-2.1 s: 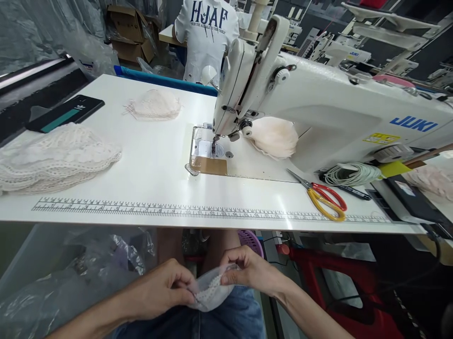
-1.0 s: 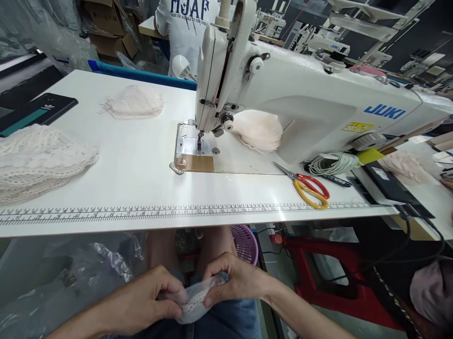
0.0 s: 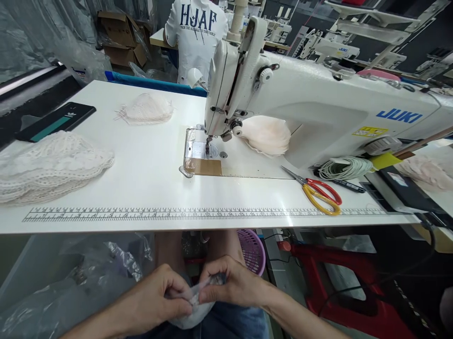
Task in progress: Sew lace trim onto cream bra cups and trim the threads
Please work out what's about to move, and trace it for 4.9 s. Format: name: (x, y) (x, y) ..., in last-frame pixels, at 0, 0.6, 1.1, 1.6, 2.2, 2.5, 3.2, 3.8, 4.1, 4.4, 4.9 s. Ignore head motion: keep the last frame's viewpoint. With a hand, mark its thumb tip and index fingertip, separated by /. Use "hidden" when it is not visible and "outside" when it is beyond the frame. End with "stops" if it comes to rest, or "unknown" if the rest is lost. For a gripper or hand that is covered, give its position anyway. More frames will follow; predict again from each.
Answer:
left hand: (192, 309)/(188, 323) (178, 311)/(185, 320) (173, 316)/(186, 322) (193, 314)/(183, 325) (184, 314)/(177, 323) (198, 314)/(181, 323) (183, 307)/(175, 320) (185, 306)/(176, 317) (185, 303)/(171, 314) (184, 305)/(170, 314) (189, 317)/(181, 330)
right hand: (197, 306)/(198, 298) (208, 290)/(208, 288) (204, 291)/(206, 291) (195, 303)/(200, 301) (203, 314)/(207, 298) (197, 317)/(201, 300) (196, 312)/(197, 297) (199, 311)/(202, 299) (196, 306)/(200, 297) (197, 302)/(200, 299) (195, 317)/(195, 309)

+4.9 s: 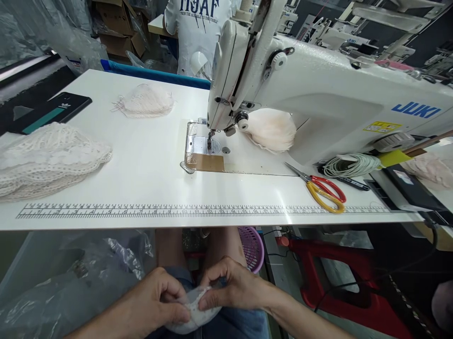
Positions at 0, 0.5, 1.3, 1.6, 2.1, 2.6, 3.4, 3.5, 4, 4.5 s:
left hand: (191, 314)/(183, 327) (190, 317)/(187, 326) (189, 317)/(180, 329) (196, 318)/(173, 319) (196, 321)/(185, 329) (202, 319)/(179, 321) (208, 314)/(189, 322) (207, 312)/(185, 319) (202, 307)/(178, 309) (206, 308)/(188, 314)
right hand: (197, 316)/(197, 307) (200, 299)/(197, 305) (202, 320)/(198, 308) (199, 318)/(197, 307) (208, 324)/(198, 307) (203, 323)/(199, 306) (215, 317)/(206, 303) (214, 320)/(204, 301) (212, 317)/(206, 299) (217, 319)/(208, 301)

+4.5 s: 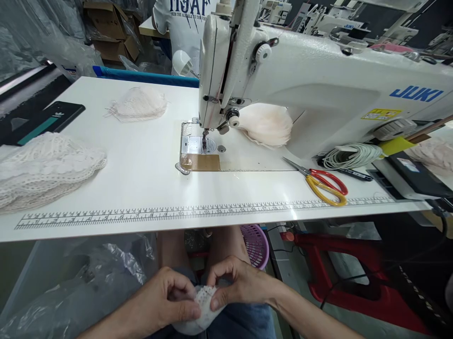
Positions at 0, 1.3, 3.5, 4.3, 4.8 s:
cream bra cup with lace trim: (202, 312) (198, 303) (225, 281) (198, 300) (198, 298)
red and yellow scissors: (321, 182) (321, 182) (336, 178) (249, 290) (243, 293)
right hand: (215, 321)/(208, 302) (200, 306)/(206, 298) (329, 190)/(323, 184) (265, 314)/(250, 284) (262, 312)/(249, 295)

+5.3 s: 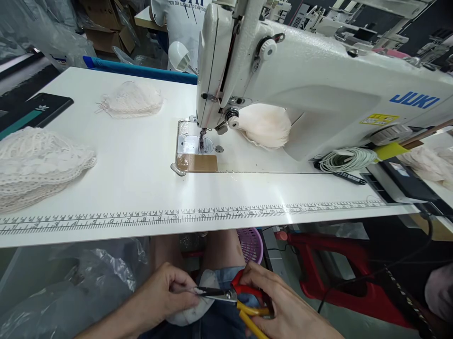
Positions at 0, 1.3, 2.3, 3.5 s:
red and yellow scissors: (239, 299) (235, 307) (220, 289) (236, 302)
left hand: (201, 300)/(193, 305) (203, 303)/(192, 315) (209, 299)/(194, 309) (206, 295)/(184, 306)
right hand: (256, 320)/(243, 298) (253, 333)/(236, 297) (209, 303)/(218, 280) (245, 321)/(239, 302)

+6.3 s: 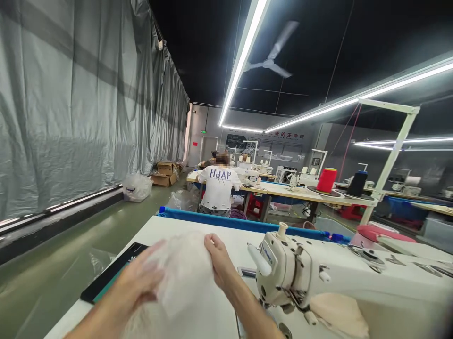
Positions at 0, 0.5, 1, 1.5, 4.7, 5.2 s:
cream bra cup with lace trim: (183, 281) (191, 249) stops
plain cream bra cup: (340, 314) (340, 314) (340, 314) (340, 314) (334, 310) (324, 309)
left hand: (165, 263)/(162, 247) (185, 241)/(183, 229) (127, 323)/(142, 295) outside unknown
right hand: (203, 233)/(202, 243) (206, 228)/(209, 227) unknown

